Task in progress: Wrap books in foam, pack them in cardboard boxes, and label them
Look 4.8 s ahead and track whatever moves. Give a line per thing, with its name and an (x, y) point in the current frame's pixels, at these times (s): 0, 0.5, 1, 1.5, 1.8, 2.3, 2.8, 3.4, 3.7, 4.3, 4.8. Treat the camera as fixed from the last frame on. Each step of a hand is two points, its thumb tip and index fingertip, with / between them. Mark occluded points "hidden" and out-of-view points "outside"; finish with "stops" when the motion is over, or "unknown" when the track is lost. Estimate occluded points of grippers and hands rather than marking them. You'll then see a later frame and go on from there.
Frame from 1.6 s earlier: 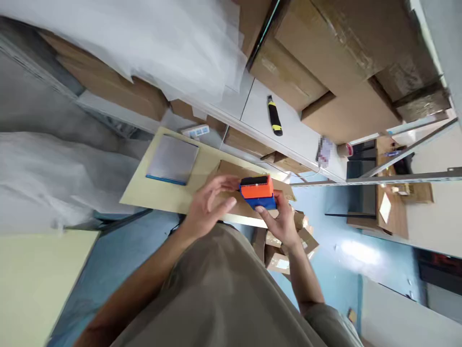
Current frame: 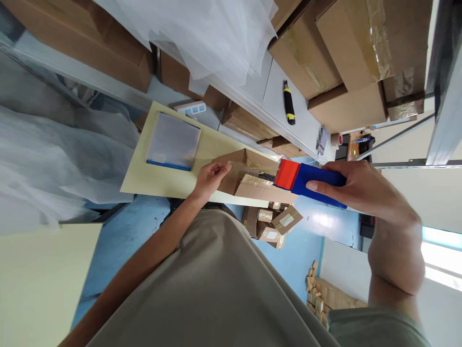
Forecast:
orange and blue tape dispenser: (307, 181) (293, 175) (287, 180) (290, 180) (299, 182) (279, 181) (276, 181) (318, 191) (306, 191) (298, 192) (294, 187)
cardboard box with white labels: (254, 177) (254, 177) (249, 177) (253, 178) (261, 178) (264, 178) (262, 177) (259, 179) (255, 179) (257, 179) (261, 179)
left hand: (235, 164)/(228, 170) (236, 164)/(233, 170) (247, 184)/(253, 149) (244, 180)/(251, 151) (243, 180)/(249, 152) (248, 180)/(243, 162) (244, 167)/(235, 163) (241, 166)/(234, 160) (241, 166)/(231, 161) (244, 166)/(234, 160) (248, 166)/(236, 159)
right hand: (304, 184)/(322, 189) (287, 173)/(311, 183) (282, 181)/(306, 185) (287, 181)/(309, 186) (296, 182)/(318, 189) (278, 182)/(290, 186) (281, 181)/(284, 183) (321, 191)/(326, 196) (310, 192)/(313, 195) (303, 193)/(306, 196) (297, 190)/(300, 191)

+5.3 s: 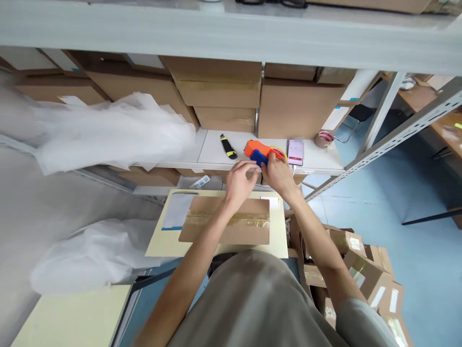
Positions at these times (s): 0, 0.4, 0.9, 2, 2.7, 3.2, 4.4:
cardboard box with white labels: (227, 220) (227, 220) (229, 217) (229, 216) (230, 222) (221, 210) (231, 211)
left hand: (257, 170)/(262, 168) (253, 175)/(254, 171) (193, 219)/(190, 220) (197, 256)/(199, 254) (198, 230)/(195, 218) (193, 239)/(193, 238) (165, 223)/(166, 218)
right hand: (264, 164)/(267, 159) (263, 156)/(263, 148) (265, 220)/(273, 211) (266, 239)/(265, 243) (261, 222)/(260, 221) (259, 225)/(262, 226) (129, 241)/(143, 222)

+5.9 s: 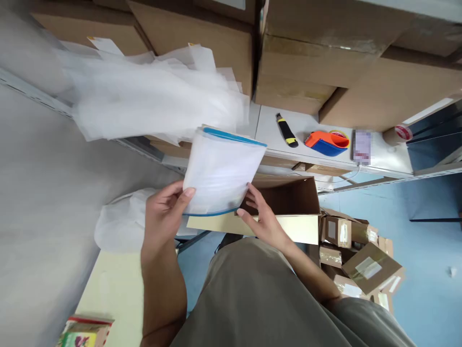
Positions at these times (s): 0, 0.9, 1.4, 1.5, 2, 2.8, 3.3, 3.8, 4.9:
cardboard box with white labels: (285, 195) (271, 198) (272, 202) (272, 202) (271, 203) (273, 201) (270, 197) stops
blue book wrapped in white foam: (222, 173) (282, 204) (277, 207) (277, 207) (269, 203) (269, 203) hidden hidden hidden
left hand: (194, 189)/(193, 185) (276, 200)/(275, 200) (272, 206)/(273, 206) (273, 205)/(273, 205) (265, 213)/(266, 199) (266, 226)/(254, 206) (244, 195)/(233, 188) (239, 191)/(239, 189) (238, 186)/(237, 185)
right hand: (238, 211)/(247, 181) (310, 212)/(303, 207) (310, 213)/(304, 207) (310, 213)/(305, 207) (308, 205)/(303, 196) (294, 182)/(296, 177) (302, 196)/(300, 193) (300, 202)/(301, 201) (302, 203)/(302, 204)

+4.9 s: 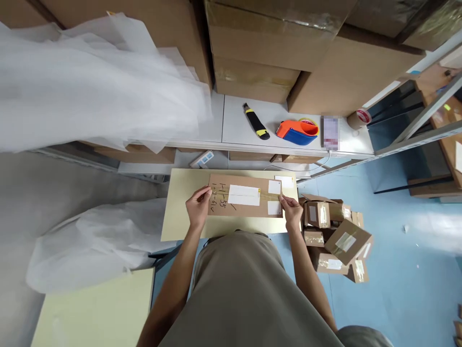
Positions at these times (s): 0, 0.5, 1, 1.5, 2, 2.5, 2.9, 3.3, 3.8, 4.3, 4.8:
orange and blue tape dispenser: (297, 131) (297, 131) (297, 131) (293, 137) (263, 200) (226, 220) (194, 232) (189, 243) (233, 229) (221, 207) (217, 205)
left hand: (210, 189)/(210, 188) (221, 199)/(218, 199) (259, 173)/(261, 170) (283, 171)/(285, 167) (247, 214)/(246, 209) (169, 225)/(174, 221) (157, 239)/(165, 232) (155, 236)/(166, 237) (182, 214)/(190, 215) (213, 199)/(217, 206) (221, 199)/(223, 202)
right hand: (280, 196)/(281, 197) (291, 196)/(288, 197) (306, 160)/(304, 152) (291, 146)/(296, 140) (262, 215)/(266, 204) (228, 237)/(235, 220) (213, 245)/(213, 229) (198, 261)/(212, 235) (215, 236)/(248, 233) (205, 212)/(238, 209) (202, 207)/(232, 206)

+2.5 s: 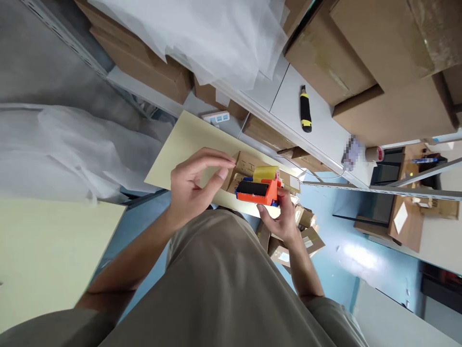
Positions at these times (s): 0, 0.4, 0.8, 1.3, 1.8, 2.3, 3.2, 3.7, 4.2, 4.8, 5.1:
orange and blue tape dispenser: (258, 190) (240, 188) (227, 197) (274, 201) (269, 176) (261, 172) (250, 167) (281, 182) (277, 189) (277, 190) (300, 198)
cardboard box with white labels: (254, 170) (254, 170) (254, 170) (254, 170) (254, 170) (254, 170) (250, 179) (255, 179) (260, 184) stops
left hand: (231, 171)/(234, 169) (217, 180)/(223, 176) (208, 176)/(207, 181) (209, 165)/(209, 169) (232, 164)/(228, 173) (234, 167)/(234, 171) (240, 178)/(243, 167) (238, 181)/(242, 167) (234, 183)/(239, 168) (236, 168)/(230, 167) (235, 168)/(231, 168)
right hand: (257, 206)/(267, 193) (242, 207)/(250, 193) (227, 217)/(243, 198) (263, 200)/(286, 209) (258, 174)/(287, 185) (252, 168)/(278, 180) (238, 163)/(267, 173) (275, 182)/(297, 190) (273, 187)/(282, 189) (272, 190)/(278, 189) (298, 199)/(303, 202)

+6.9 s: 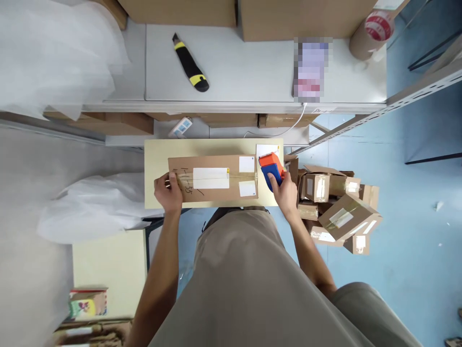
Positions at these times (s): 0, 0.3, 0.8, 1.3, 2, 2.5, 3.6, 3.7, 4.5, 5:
orange and blue tape dispenser: (272, 170) (265, 168) (247, 172) (237, 189) (249, 220) (271, 229) (271, 192) (271, 192) (275, 193) (262, 199)
cardboard box with white labels: (213, 178) (216, 178) (202, 163) (206, 167) (194, 169) (194, 169) (194, 169) (194, 169) (198, 169) (210, 167)
left hand: (172, 174)/(174, 176) (188, 176)/(180, 177) (163, 183)/(153, 174) (178, 196)/(172, 194) (220, 221)/(221, 207) (256, 228)/(255, 228) (226, 193)/(227, 192) (227, 192)/(227, 192) (230, 177)/(234, 180) (227, 194)/(223, 194)
right hand: (271, 174)/(278, 175) (264, 167)/(267, 174) (242, 174)/(248, 181) (233, 189)/(242, 198) (246, 231)/(256, 222) (272, 241)/(275, 222) (270, 199)/(276, 188) (270, 199)/(276, 188) (273, 200)/(275, 192) (262, 207)/(263, 200)

